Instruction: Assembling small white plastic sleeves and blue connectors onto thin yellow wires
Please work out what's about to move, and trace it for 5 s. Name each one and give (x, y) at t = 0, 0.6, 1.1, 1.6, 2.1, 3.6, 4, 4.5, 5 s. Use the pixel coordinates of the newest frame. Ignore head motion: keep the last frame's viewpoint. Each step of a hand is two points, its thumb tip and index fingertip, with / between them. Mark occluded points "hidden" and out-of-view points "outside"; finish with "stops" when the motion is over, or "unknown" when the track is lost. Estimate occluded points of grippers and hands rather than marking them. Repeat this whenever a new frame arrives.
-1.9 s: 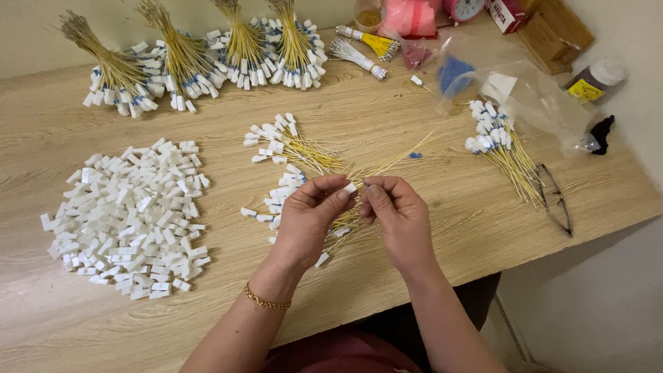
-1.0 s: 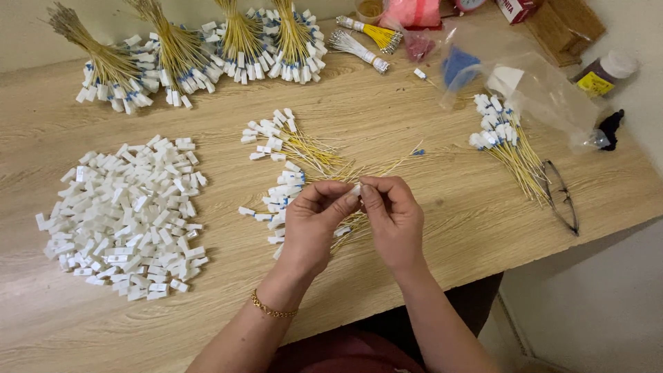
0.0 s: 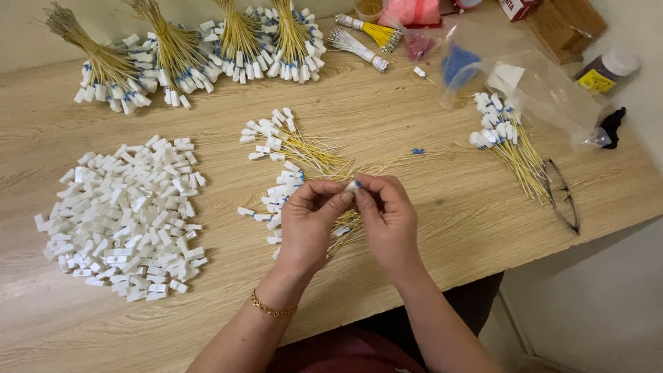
white sleeve with yellow wires: (352, 186) (348, 186) (316, 192) hidden hidden hidden hidden hidden hidden
white sleeve with yellow wires: hidden hidden hidden hidden (299, 118) (335, 164) (356, 174) stops
small blue connector: hidden hidden hidden (424, 152) (424, 152) (391, 176) (368, 178) (371, 178) hidden
left hand: (350, 193)/(343, 187) (345, 190)/(337, 187) (314, 182)/(313, 175) (293, 128)/(298, 125) (295, 122)/(299, 116) (328, 160)/(330, 155) (349, 177)/(353, 165) (350, 179)/(354, 166) (357, 182)/(355, 166)
right hand: (362, 188)/(360, 178) (358, 193)/(354, 180) (377, 193)/(373, 183) (423, 178)/(423, 168) (430, 160)/(432, 149) (397, 180)/(391, 170) (364, 186)/(362, 171) (372, 183)/(370, 176) (374, 183)/(377, 178)

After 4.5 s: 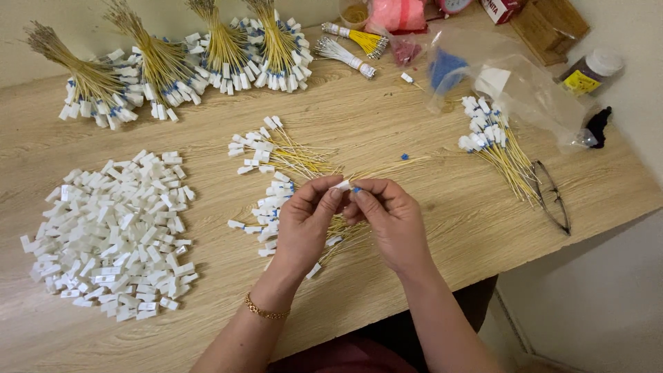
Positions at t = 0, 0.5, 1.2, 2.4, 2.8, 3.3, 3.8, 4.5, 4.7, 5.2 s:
white sleeve with yellow wires: (343, 186) (343, 187) (350, 192) (347, 191) (331, 198) hidden hidden hidden hidden hidden
bunch of yellow wires with white and blue connectors: (280, 214) (280, 214) (280, 214) (280, 214) (280, 214) (280, 214) (291, 228) (336, 244) (380, 238) (480, 197)
small blue connector: (356, 189) hidden hidden (353, 194) (332, 200) hidden hidden hidden hidden hidden
left hand: (335, 190)/(340, 177) (342, 193)/(340, 177) (351, 201)/(348, 183) (345, 200)/(344, 186) (329, 204)/(326, 192) (263, 184)/(267, 176) (288, 176)/(290, 173) (306, 199)/(310, 193) (303, 202)/(305, 193) (317, 216)/(316, 200)
right hand: (358, 194)/(355, 187) (359, 193)/(362, 188) (358, 189)/(358, 182) (352, 198)/(348, 185) (334, 218)/(334, 195) (301, 246)/(315, 198) (312, 265)/(308, 197) (339, 246)/(334, 228) (403, 249)/(392, 230) (482, 215)/(499, 197)

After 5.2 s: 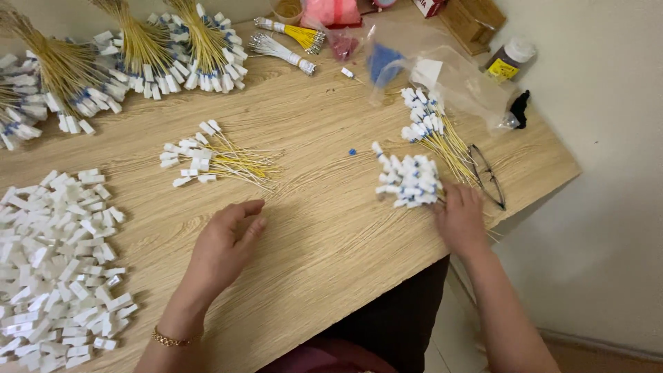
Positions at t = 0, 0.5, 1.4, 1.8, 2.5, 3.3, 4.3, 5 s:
white sleeve with yellow wires: hidden hidden hidden hidden (214, 210) (239, 213) (238, 215) (283, 227)
bunch of yellow wires with white and blue connectors: (425, 184) (423, 151) (421, 160) stops
small blue connector: hidden hidden hidden (344, 195) hidden hidden (294, 220) (285, 223)
left hand: (266, 223)/(263, 207) (247, 219)/(243, 202) (211, 140)/(223, 136) (205, 158)/(206, 148) (227, 211)/(217, 194) (231, 219)/(229, 207) (231, 227)/(222, 211) (278, 239)/(274, 227)
right hand: (429, 201)/(443, 182) (409, 173)/(441, 141) (332, 186)/(325, 182) (359, 190)/(352, 181) (345, 195)/(347, 190) (340, 198)/(341, 191) (295, 223)/(292, 216) (285, 226)/(285, 218)

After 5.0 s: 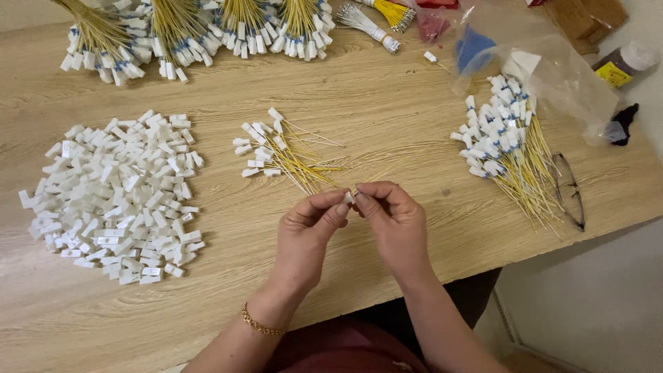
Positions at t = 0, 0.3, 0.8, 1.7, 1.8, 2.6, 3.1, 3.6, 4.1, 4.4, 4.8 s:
white sleeve with yellow wires: (349, 198) (353, 195) (345, 191) (291, 235) (291, 235) (291, 235) (291, 235) (291, 235) hidden hidden hidden
white sleeve with yellow wires: hidden hidden hidden hidden hidden hidden hidden (328, 149) (367, 176) (363, 171) (353, 178)
small blue connector: (354, 194) (352, 193) (348, 191) (298, 238) (298, 238) (298, 238) (298, 238) (298, 238) hidden hidden hidden
small blue connector: (398, 184) (398, 184) (398, 184) hidden hidden hidden hidden (373, 173) (376, 175) (369, 169) (356, 179)
left hand: (346, 207)/(343, 195) (350, 210)/(347, 198) (343, 196)/(338, 188) (284, 162)/(289, 154) (277, 124)/(279, 111) (290, 127)/(288, 124) (286, 124)/(287, 119) (327, 143)/(336, 140) (360, 180)/(371, 166) (350, 169)/(365, 159) (344, 174)/(355, 167)
right hand: (357, 196)/(357, 188) (360, 196)/(360, 187) (355, 196)/(352, 181) (395, 185)/(400, 182) (397, 181)/(398, 183) (387, 185)/(385, 179) (386, 182)/(383, 175) (374, 177)/(371, 170) (378, 174)/(373, 165) (377, 176)/(370, 162) (366, 190)/(359, 168)

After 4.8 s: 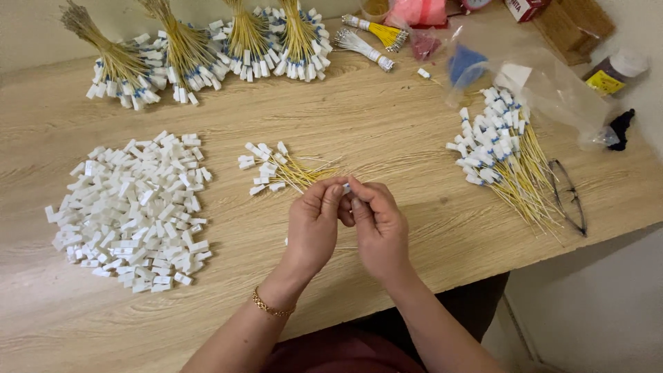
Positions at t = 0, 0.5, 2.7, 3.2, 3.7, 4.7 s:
white sleeve with yellow wires: (346, 189) (308, 243) stops
clear plastic bag of blue connectors: (523, 85) (523, 85) (518, 49) (501, 51) (509, 63) (510, 58)
left hand: (338, 185)/(349, 179) (310, 209)/(306, 205) unknown
right hand: (357, 199)/(349, 178) (338, 236)/(328, 227) (482, 16)/(476, 23) (452, 32)/(452, 32) (475, 60)/(470, 53) (451, 46)/(449, 47)

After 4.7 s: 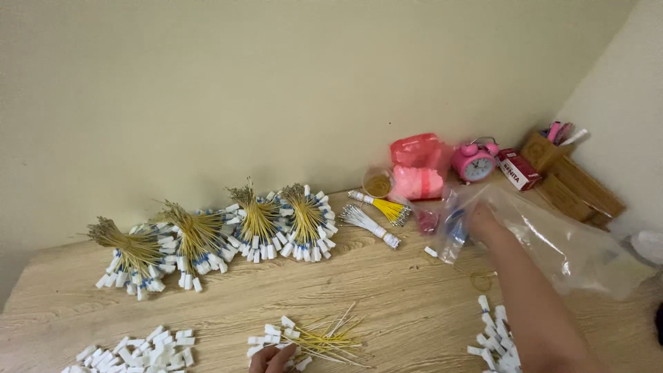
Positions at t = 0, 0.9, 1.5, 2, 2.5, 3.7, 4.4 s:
clear plastic bag of blue connectors: (523, 234) (531, 243) (533, 259) stops
handful of small blue connectors: hidden (513, 225) (500, 328) (456, 352) outside stops
left hand: (296, 360)/(292, 349) (293, 368)/(293, 346) outside/(277, 366) outside/(284, 353) (277, 346)/(283, 332) outside outside
right hand: (459, 214)/(457, 214) (506, 211)/(515, 211) (501, 306)/(508, 297) (415, 368)/(400, 354) outside outside outside

